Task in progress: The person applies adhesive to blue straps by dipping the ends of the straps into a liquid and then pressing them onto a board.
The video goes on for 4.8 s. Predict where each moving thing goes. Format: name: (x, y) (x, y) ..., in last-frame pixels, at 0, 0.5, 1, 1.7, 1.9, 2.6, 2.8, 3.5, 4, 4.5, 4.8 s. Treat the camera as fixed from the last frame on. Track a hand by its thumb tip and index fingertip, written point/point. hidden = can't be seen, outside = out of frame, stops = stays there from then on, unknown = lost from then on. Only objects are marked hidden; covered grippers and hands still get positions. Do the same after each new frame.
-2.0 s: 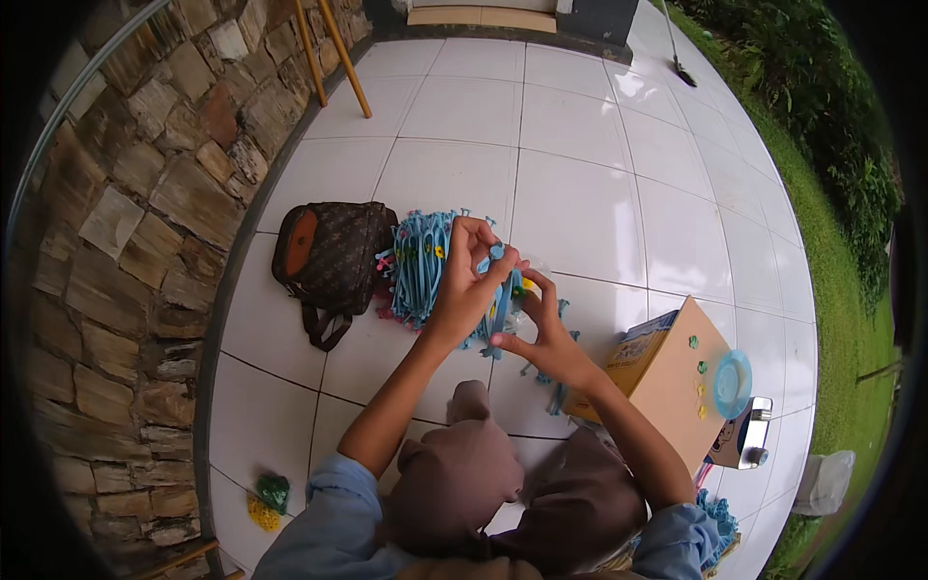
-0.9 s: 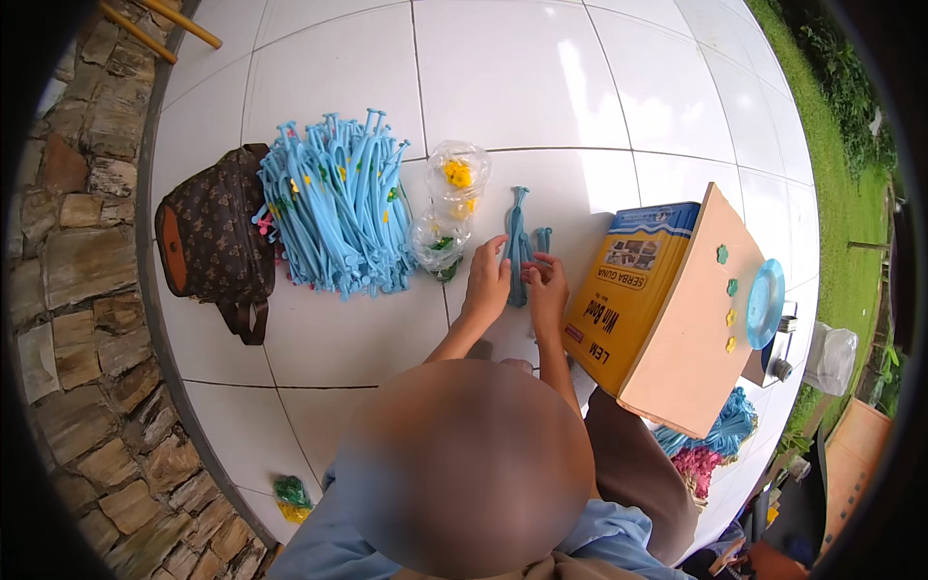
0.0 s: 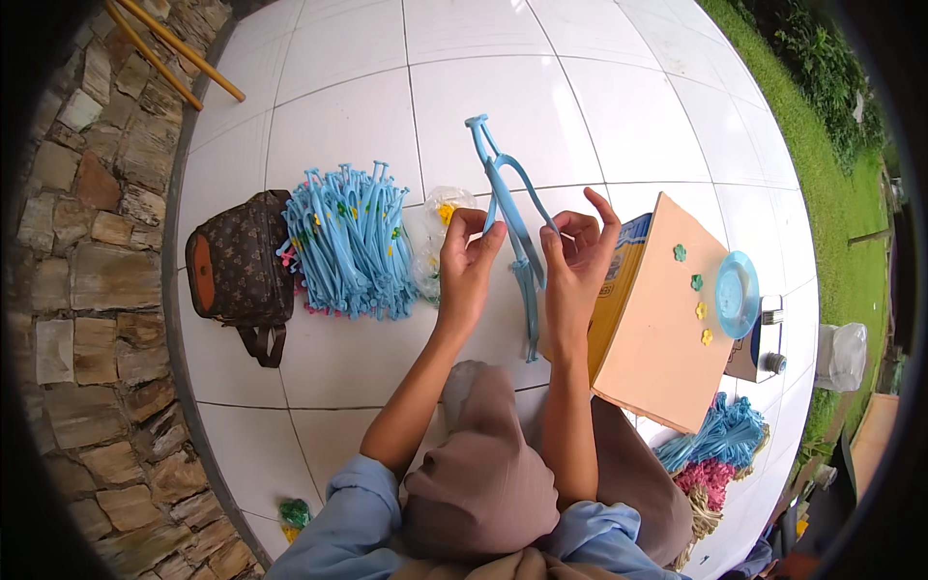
blue sandal strap pair: (508, 203) (664, 240) (785, 483) (788, 411) (762, 498) (726, 507) (737, 543) (727, 570) (706, 491) (797, 437) (753, 397)
left hand: (500, 223)/(492, 222) (593, 148)/(573, 167) (771, 336)/(746, 311) (663, 312)/(688, 272) (655, 384)/(739, 296) (686, 390)/(658, 378) (695, 422)/(658, 402) (696, 447)/(660, 442) (678, 380)/(669, 386) (750, 352)/(715, 377) (688, 352)/(662, 368)
right hand: (547, 231)/(585, 195) (721, 259)/(773, 133) (751, 442)/(826, 423) (791, 410)/(832, 395) (748, 422)/(791, 403) (815, 439)/(842, 354) (815, 464)/(862, 381) (812, 471)/(857, 400) (803, 398)/(838, 353) (670, 415)/(701, 346) (775, 361)/(781, 321)

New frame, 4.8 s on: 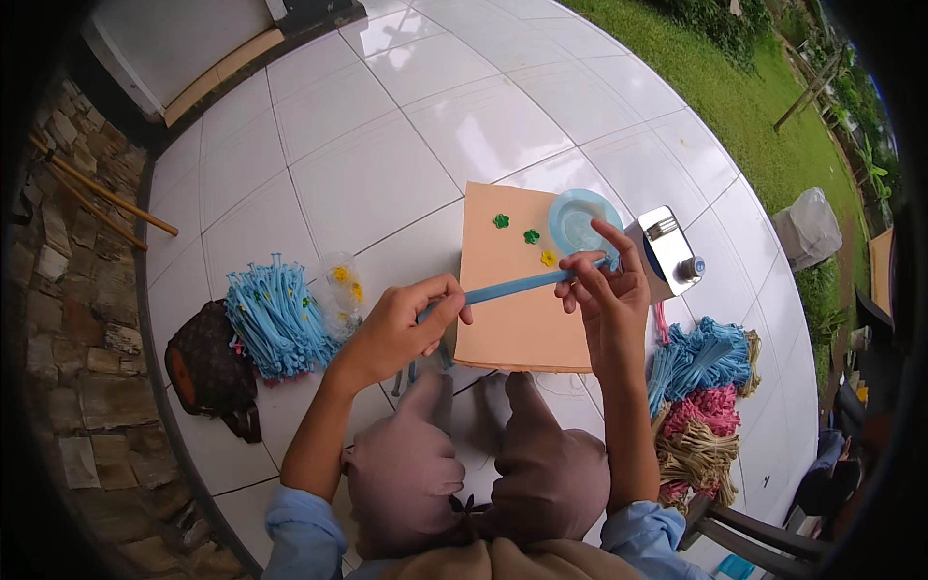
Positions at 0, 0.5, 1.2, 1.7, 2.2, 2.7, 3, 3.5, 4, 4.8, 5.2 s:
blue sandal strap pair: (476, 296) (472, 253) (473, 261) (473, 272) (478, 265) (499, 256) (498, 254) (490, 261) (477, 258) (325, 264) (370, 340)
green plastic flower: (531, 236) (531, 236) (525, 255) (498, 281) (515, 277) (490, 275) (490, 276) (490, 277) (464, 273) (268, 166) hidden
left hand: (462, 293)/(457, 316) (462, 259)/(475, 282) (480, 263)/(482, 280) (490, 273)/(488, 284) (475, 273)/(491, 287) (482, 280)/(494, 287) (484, 282)/(488, 297) (488, 288)/(486, 299) (466, 281)/(468, 289) (269, 193)/(297, 158) (352, 335)/(354, 333)
right hand: (583, 261)/(590, 224) (572, 276)/(582, 249) (532, 263)/(532, 225) (509, 295)/(508, 261) (520, 276)/(546, 248) (498, 271)/(525, 256) (497, 272)/(527, 258) (496, 274)/(528, 258) (467, 264)/(501, 233) (359, 296)/(361, 224) (354, 284)/(353, 238)

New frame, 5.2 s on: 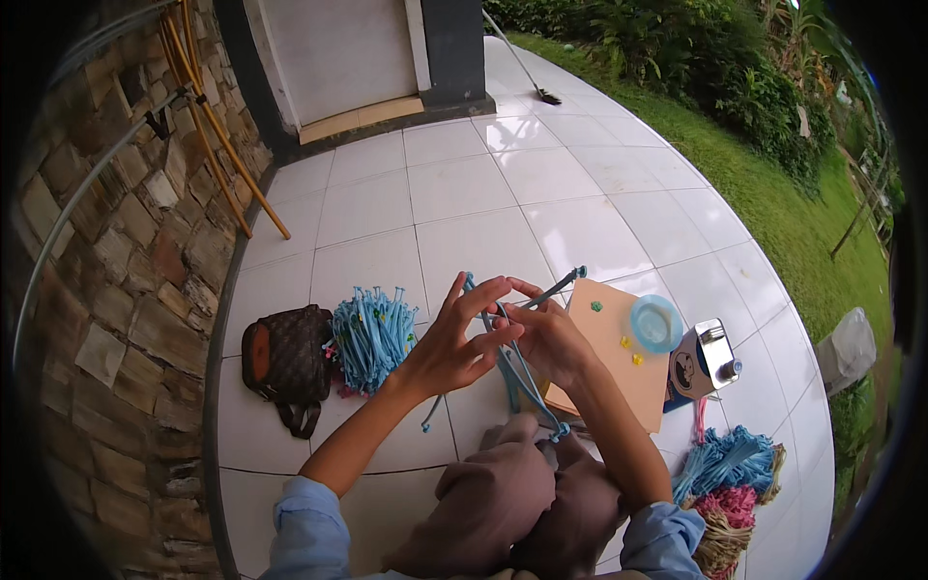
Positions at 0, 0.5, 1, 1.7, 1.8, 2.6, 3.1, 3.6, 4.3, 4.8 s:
blue sandal strap pair: (510, 348) (477, 298) (513, 321) (535, 333) (536, 336) (556, 333) (539, 334) (551, 334) (537, 323) (516, 348)
yellow plastic flower: (625, 342) (625, 342) (625, 342) (625, 342) (625, 342) (589, 349) (571, 346) (584, 327) (557, 324) (554, 323)
left hand: (492, 345)/(523, 327) (469, 295)/(461, 300) (499, 329)/(489, 323) (538, 333)/(522, 330) (544, 334)/(531, 332) (580, 350)/(560, 345) (565, 342)/(539, 339) (550, 330)/(543, 322) (547, 330)/(531, 334) (546, 331)/(527, 340)
right hand: (513, 307)/(509, 282) (512, 394)/(520, 352) (567, 316)/(574, 299) (635, 344)/(653, 320) (629, 356)/(640, 331) (588, 365)/(597, 336) (574, 372)/(575, 346) (590, 326)/(611, 321) (567, 324)/(590, 318) (563, 323)/(588, 319)

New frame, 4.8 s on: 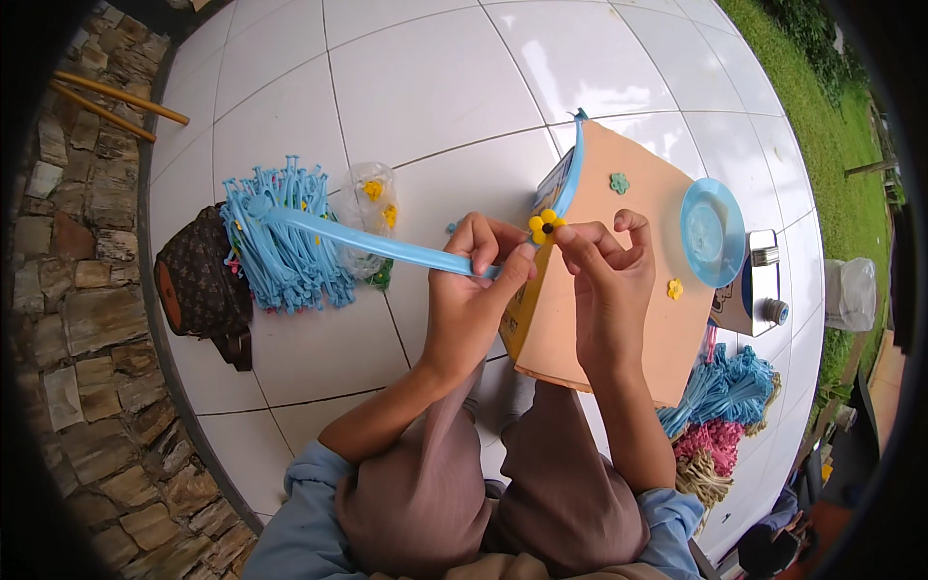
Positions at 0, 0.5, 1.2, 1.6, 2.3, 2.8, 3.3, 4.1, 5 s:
blue sandal strap pair: (471, 265) (469, 268) (429, 269) (278, 251) (201, 294) (281, 240) hidden hidden hidden
blue sandal strap pair: (484, 293) (484, 293) (484, 293) (484, 293) (484, 293) (484, 293) (484, 293) (385, 180) (661, 562)
yellow plastic flower: (545, 226) (542, 230) (504, 236) (353, 226) (203, 289) (261, 216) hidden hidden hidden
left hand: (529, 249)/(488, 269) (527, 252)/(486, 273) (484, 262)/(438, 286) (329, 286)/(267, 252) (172, 238)/(161, 242) (261, 215)/(236, 199) (415, 239)/(407, 220) (427, 208)/(411, 159) (601, 492)/(597, 401)
right hand: (566, 235)/(614, 224) (542, 231)/(604, 190) (564, 190)/(606, 137) (332, 262)/(325, 88) (285, 252)/(294, 212) (276, 236)/(267, 196) (481, 244)/(494, 226) (425, 146)/(482, 100) (625, 478)/(792, 298)

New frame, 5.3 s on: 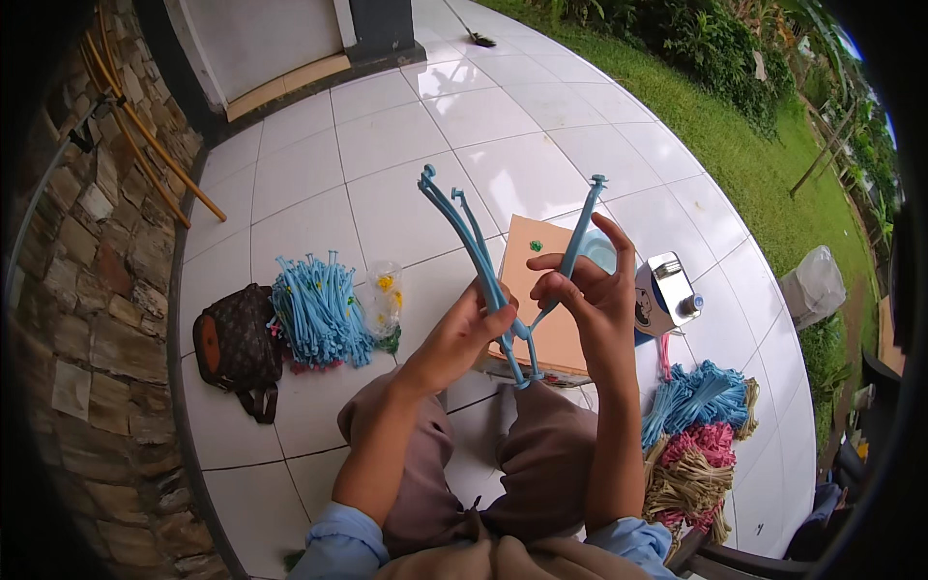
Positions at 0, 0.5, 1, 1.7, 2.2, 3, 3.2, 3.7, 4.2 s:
blue sandal strap pair: (510, 312) (504, 320) (464, 295) (504, 289) (416, 270) (516, 296) (517, 303) (475, 270) (516, 261)
left hand: (516, 310)/(514, 302) (460, 284)/(468, 268) (458, 266)/(475, 267) (480, 296)/(479, 283) (427, 247)/(444, 251) (457, 299)/(448, 332) (467, 304)/(460, 332) (465, 273)/(470, 293) (508, 269)/(518, 282)
right hand: (548, 274)/(591, 217) (595, 256)/(657, 219) (589, 253)/(616, 229) (570, 265)/(596, 202) (537, 291)/(575, 227) (581, 282)/(601, 249) (589, 277)/(632, 248) (608, 270)/(620, 269) (535, 297)/(540, 305)

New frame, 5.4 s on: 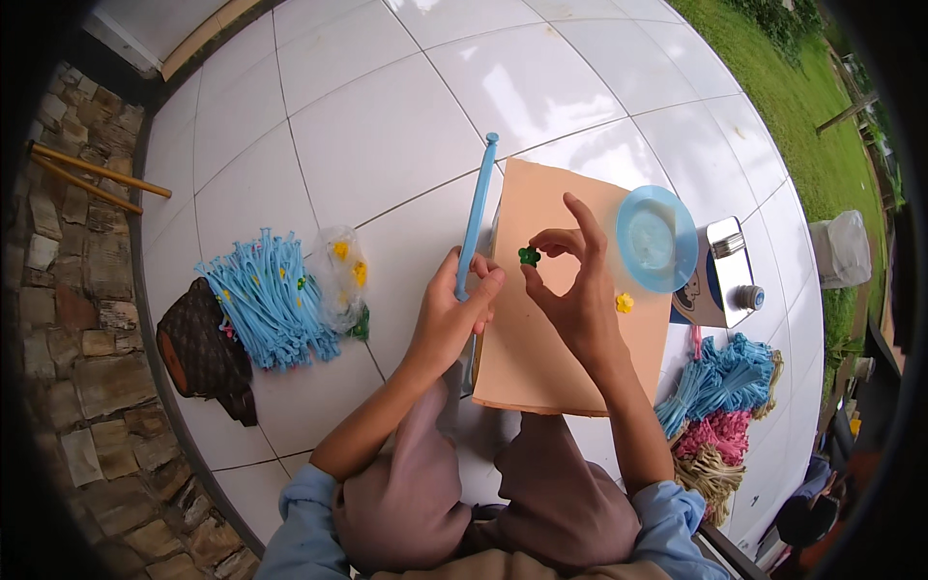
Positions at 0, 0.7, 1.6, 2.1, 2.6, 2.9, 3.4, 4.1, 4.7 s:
blue sandal strap pair: (467, 261) (470, 264) (500, 243) (501, 243) (429, 301) (326, 269) (337, 242) (403, 342) (498, 298)
green plastic flower: (529, 255) (525, 272) (492, 263) (487, 266) (434, 268) (322, 208) (300, 195) hidden hidden
left hand: (499, 269)/(484, 280) (473, 265)/(481, 288) (481, 278)/(490, 303) (476, 282)/(495, 293) (415, 304)/(460, 294) (329, 285)/(355, 238) (331, 240)/(331, 201) (370, 299)/(375, 269) (463, 315)/(450, 292)
right hand: (535, 268)/(566, 199) (536, 282)/(590, 225) (503, 264)/(545, 236) (495, 265)/(547, 219) (435, 247)/(495, 195) (436, 219)/(473, 174) (373, 308)/(382, 272) (355, 297)/(371, 228) (561, 310)/(605, 223)

